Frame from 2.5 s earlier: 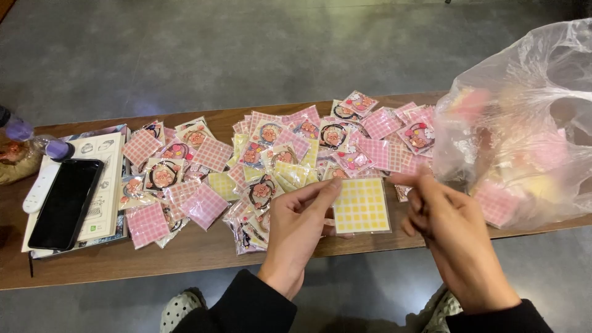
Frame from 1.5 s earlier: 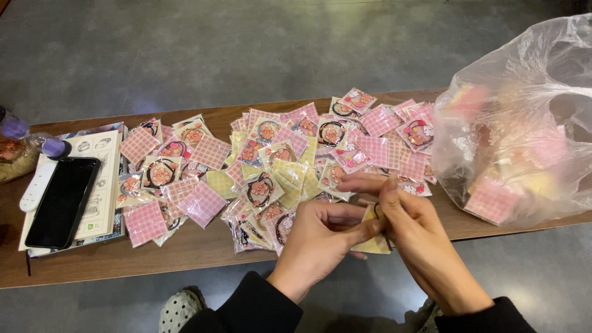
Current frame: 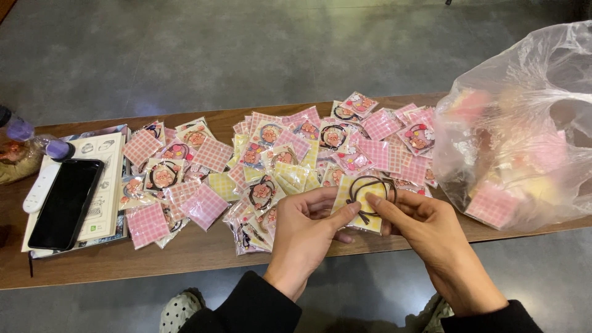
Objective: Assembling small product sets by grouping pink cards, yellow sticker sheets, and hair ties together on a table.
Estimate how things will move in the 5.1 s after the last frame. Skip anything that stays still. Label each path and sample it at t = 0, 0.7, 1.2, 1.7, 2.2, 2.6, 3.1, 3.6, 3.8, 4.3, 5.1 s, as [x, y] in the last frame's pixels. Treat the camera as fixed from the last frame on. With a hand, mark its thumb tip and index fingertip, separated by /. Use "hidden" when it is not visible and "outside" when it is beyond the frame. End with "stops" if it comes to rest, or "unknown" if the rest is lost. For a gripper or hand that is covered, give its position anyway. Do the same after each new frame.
yellow gingham packet: [359, 203] [412, 158] [586, 127] [548, 130] [511, 133] stops
dark hair tie: [372, 196] [434, 156] outside hidden hidden hidden hidden hidden hidden hidden hidden
yellow gingham packet: [333, 176] [333, 176] [333, 176] [333, 176] [333, 176] [345, 176] [357, 151] [364, 185] [365, 184] [364, 184] [377, 200]
left hand: [361, 206]/[357, 195] [370, 197]/[363, 179] [321, 195]/[318, 177] [330, 226]/[320, 228] [329, 224]/[318, 229] [332, 217]/[320, 228] [339, 171]/[308, 157] [363, 188]/[351, 213] [367, 189]/[372, 190] [364, 189]/[372, 188] [386, 200]/[387, 206]
right hand: [370, 197]/[379, 221] [430, 168]/[427, 175] outside [493, 122]/[489, 113] [343, 213]/[343, 187] [361, 200]/[358, 190] [384, 170]/[384, 161] [392, 190]/[396, 177] [378, 203]/[384, 175] [375, 203]/[382, 176] [386, 199]/[389, 185]

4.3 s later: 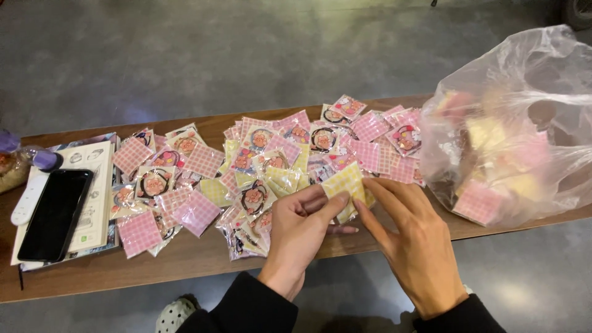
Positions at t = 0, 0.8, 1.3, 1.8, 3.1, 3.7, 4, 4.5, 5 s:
yellow gingham packet: [347, 190] [360, 204] [357, 198] [351, 199] [358, 206] [356, 207] [359, 207] [360, 210] [363, 214]
left hand: [348, 195]/[355, 193] [368, 204]/[370, 210] [362, 204]/[369, 193] [355, 205]/[353, 177] [360, 216]/[368, 216] [360, 217]/[369, 222] [361, 217]/[367, 226] [360, 217]/[366, 223] [360, 218]/[364, 222]
right hand: [358, 207]/[364, 182] [369, 203]/[372, 190] [364, 213]/[367, 193] [361, 209]/[362, 193] [366, 208]/[370, 200] [365, 208]/[367, 197] [367, 205]/[372, 198] [372, 203]/[381, 198] [378, 199]/[383, 197]

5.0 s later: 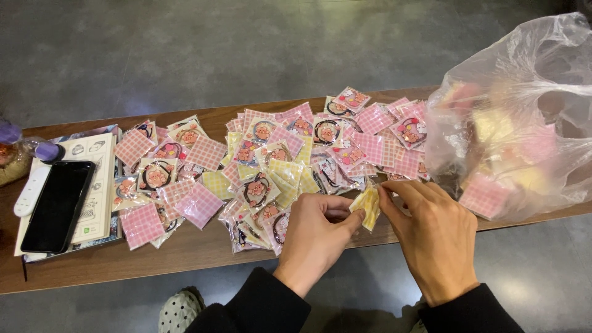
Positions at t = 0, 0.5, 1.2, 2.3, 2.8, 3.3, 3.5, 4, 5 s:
yellow gingham packet: [366, 206] [369, 207] [358, 197] [367, 207] [367, 205] [370, 203] [372, 203] [359, 185] [350, 188]
left hand: [363, 210]/[367, 215] [365, 211]/[367, 214] [358, 206]/[363, 217] [359, 213]/[357, 210] [355, 213]/[357, 207] [350, 215]/[362, 213] [351, 215]/[361, 222] [341, 198]/[355, 193] [335, 195]/[323, 215]
right hand: [381, 192]/[387, 190] [384, 192]/[388, 189] [365, 202]/[379, 178] [390, 189]/[396, 187] [392, 183]/[399, 180] [397, 179]/[401, 174] [397, 182]/[399, 167] [371, 193]/[380, 169] [403, 169]/[421, 144]

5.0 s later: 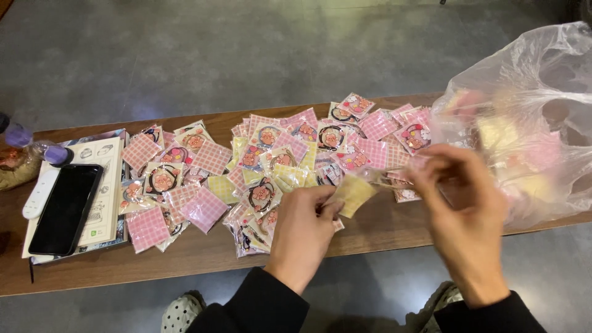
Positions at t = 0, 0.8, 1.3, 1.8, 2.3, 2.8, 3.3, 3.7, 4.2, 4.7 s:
yellow gingham packet: [352, 194] [365, 194] [370, 200] [377, 205] [376, 203] [374, 201] [382, 213] [385, 215] [377, 205] [363, 208]
beige hair tie: [393, 180] [424, 260] stops
left hand: [338, 201]/[326, 221] [364, 195]/[371, 201] [366, 201]/[366, 201] [371, 204]/[372, 203] [370, 202]/[369, 202] [369, 200]/[366, 202] [377, 210]/[374, 213] [379, 210]/[377, 215] [371, 202]/[370, 203] [362, 186]/[356, 206]
right hand: [405, 176]/[423, 152] [378, 194]/[382, 200] [380, 192]/[389, 191] [379, 187]/[418, 211] [380, 187]/[411, 207] [379, 186]/[398, 212] [383, 189]/[370, 199] [380, 193]/[370, 197] [379, 191]/[402, 215] [374, 195]/[371, 208]

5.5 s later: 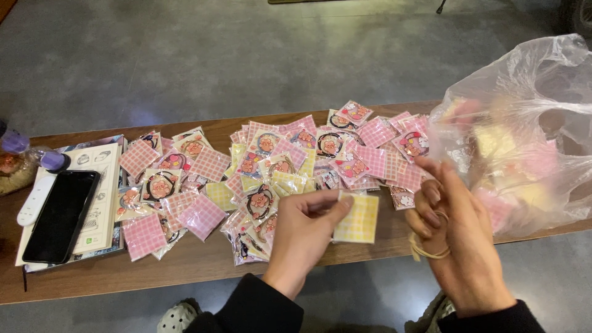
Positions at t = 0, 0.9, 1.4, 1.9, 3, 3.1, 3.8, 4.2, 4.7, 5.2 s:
yellow gingham packet: [356, 218] [358, 215] [529, 142] [510, 122] [510, 122] [510, 122] [510, 122] [510, 122] hidden hidden
beige hair tie: [427, 246] [495, 180] [530, 145] hidden hidden hidden hidden hidden hidden hidden
pink gingham packet: [410, 176] [410, 176] [410, 176] [410, 176] [410, 176] [410, 176] [389, 199] [358, 193] [339, 214] [338, 206]
left hand: [351, 201]/[350, 194] [354, 208]/[349, 195] [365, 195]/[359, 176] [357, 192]/[357, 180] [359, 191]/[363, 185] [359, 192]/[365, 186] [353, 196]/[359, 192] [352, 192]/[355, 189] [363, 199]/[375, 207] [354, 197]/[353, 192]
right hand: [445, 163]/[415, 160] [360, 206]/[375, 172] [548, 148]/[547, 156] outside [397, 241]/[393, 204] [392, 218]/[404, 196] [393, 220]/[403, 192] [378, 201]/[384, 191] [366, 224]/[361, 190] [359, 213]/[360, 188]

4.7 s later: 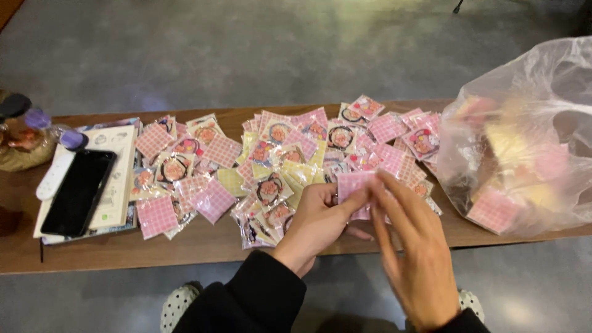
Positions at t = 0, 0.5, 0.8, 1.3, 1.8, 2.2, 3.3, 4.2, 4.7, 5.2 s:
pink gingham packet: [357, 193] [354, 189] [365, 198] [367, 198] [374, 198] [386, 208] [388, 204] [403, 178] [410, 186] [422, 193]
left hand: [370, 191]/[381, 200] [362, 189]/[360, 184] [365, 181]/[377, 194] [368, 182]/[376, 191] [377, 190]/[365, 228] [381, 208]/[384, 219] [374, 214]/[371, 197] [373, 187]/[377, 188] [382, 200]/[381, 196] [386, 202]/[385, 201]
right hand: [373, 215]/[370, 181] [367, 204]/[368, 181] [365, 211]/[374, 184] [373, 198]/[376, 185] [374, 205]/[377, 189] [393, 200]/[399, 189] [398, 192]/[397, 192] [406, 190]/[391, 191] [402, 186]/[408, 197] [401, 184]/[406, 203]

